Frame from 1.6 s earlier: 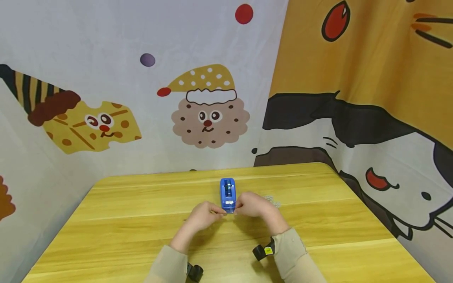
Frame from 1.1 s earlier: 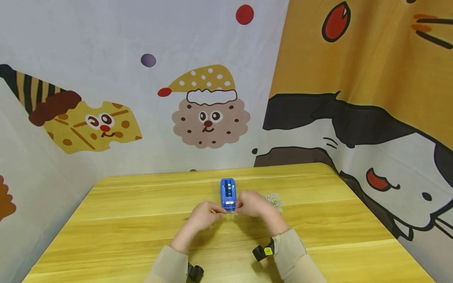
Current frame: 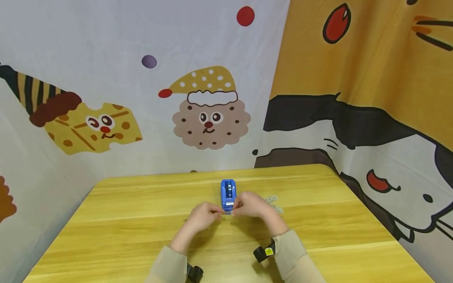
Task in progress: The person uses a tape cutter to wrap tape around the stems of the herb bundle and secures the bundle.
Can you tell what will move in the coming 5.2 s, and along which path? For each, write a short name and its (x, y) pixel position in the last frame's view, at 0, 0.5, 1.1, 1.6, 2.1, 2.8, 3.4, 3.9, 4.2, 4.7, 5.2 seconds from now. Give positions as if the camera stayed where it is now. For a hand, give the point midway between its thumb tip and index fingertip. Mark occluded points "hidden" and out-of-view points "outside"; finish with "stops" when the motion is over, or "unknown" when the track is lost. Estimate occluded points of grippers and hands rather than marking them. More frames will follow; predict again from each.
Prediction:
left hand: (223, 215) (223, 216) (223, 217) (224, 217) (219, 202) (223, 189) stops

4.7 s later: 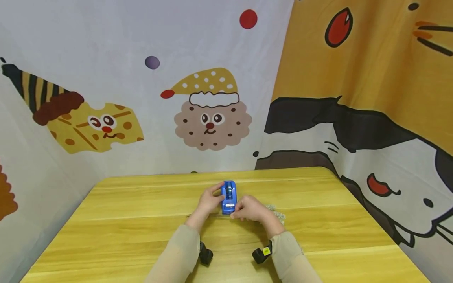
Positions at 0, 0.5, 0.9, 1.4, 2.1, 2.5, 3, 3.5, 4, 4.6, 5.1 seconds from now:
left hand: (225, 190) (224, 190) (218, 196) (218, 214) (218, 219) (216, 218) (215, 217) (216, 218) (214, 215) stops

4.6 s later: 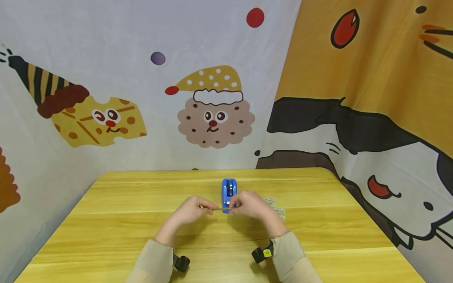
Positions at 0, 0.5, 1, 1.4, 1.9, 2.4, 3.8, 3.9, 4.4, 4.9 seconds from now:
dried herb bundle: (239, 209) (239, 209) (239, 209) (239, 208) (239, 208) (239, 208) (239, 208) (238, 208) (242, 213) (245, 219)
left hand: (215, 211) (216, 211) (215, 211) (215, 211) (215, 211) (216, 211) (216, 210) (217, 210) (222, 217) (225, 222)
right hand: (231, 214) (231, 211) (231, 209) (231, 208) (230, 207) (232, 214) (231, 212) (231, 212) (236, 217) (241, 223)

